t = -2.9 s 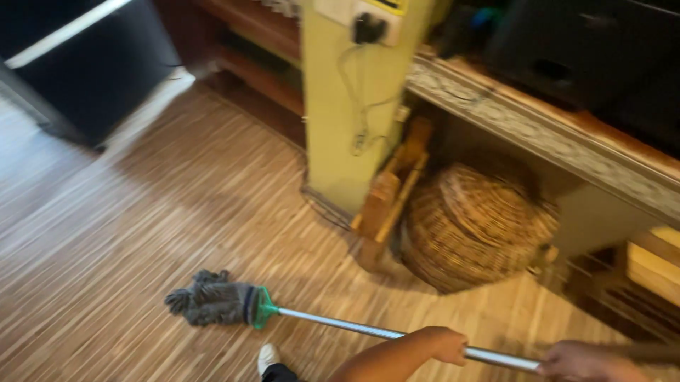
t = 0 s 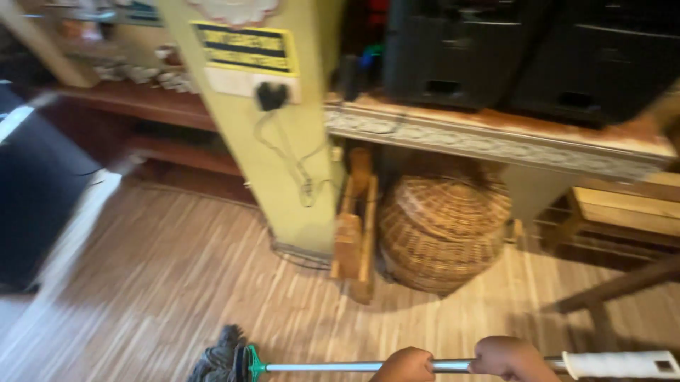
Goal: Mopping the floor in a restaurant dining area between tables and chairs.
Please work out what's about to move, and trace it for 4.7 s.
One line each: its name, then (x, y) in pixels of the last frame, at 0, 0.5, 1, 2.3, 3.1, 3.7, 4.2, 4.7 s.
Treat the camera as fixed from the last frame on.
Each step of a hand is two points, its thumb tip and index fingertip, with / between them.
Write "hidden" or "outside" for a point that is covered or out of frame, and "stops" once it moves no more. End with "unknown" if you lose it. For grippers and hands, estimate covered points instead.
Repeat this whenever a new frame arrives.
string mop with metal handle: (356, 367) (211, 371) (133, 354) outside outside (90, 361) (121, 380) outside
left hand: (429, 374)/(429, 370) (267, 365)/(266, 362) (197, 335)/(195, 333) outside outside (162, 368)/(168, 365) outside (55, 357)/(58, 357)
right hand: (473, 381)/outside (277, 363)/(294, 360) (185, 333)/(208, 324) outside outside (156, 356)/(186, 359) outside (7, 359)/(35, 356)

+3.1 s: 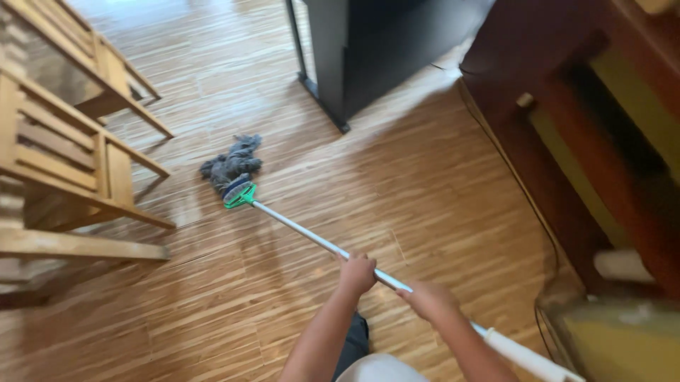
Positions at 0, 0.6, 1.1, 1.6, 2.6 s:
string mop with metal handle: (325, 243) outside outside (411, 288) (393, 233)
left hand: (374, 273)/(372, 269) outside outside (432, 326)/(428, 322) (408, 286)/(425, 277)
right hand: (398, 293)/(409, 297) outside outside (462, 360)/(477, 377) (448, 309)/(460, 333)

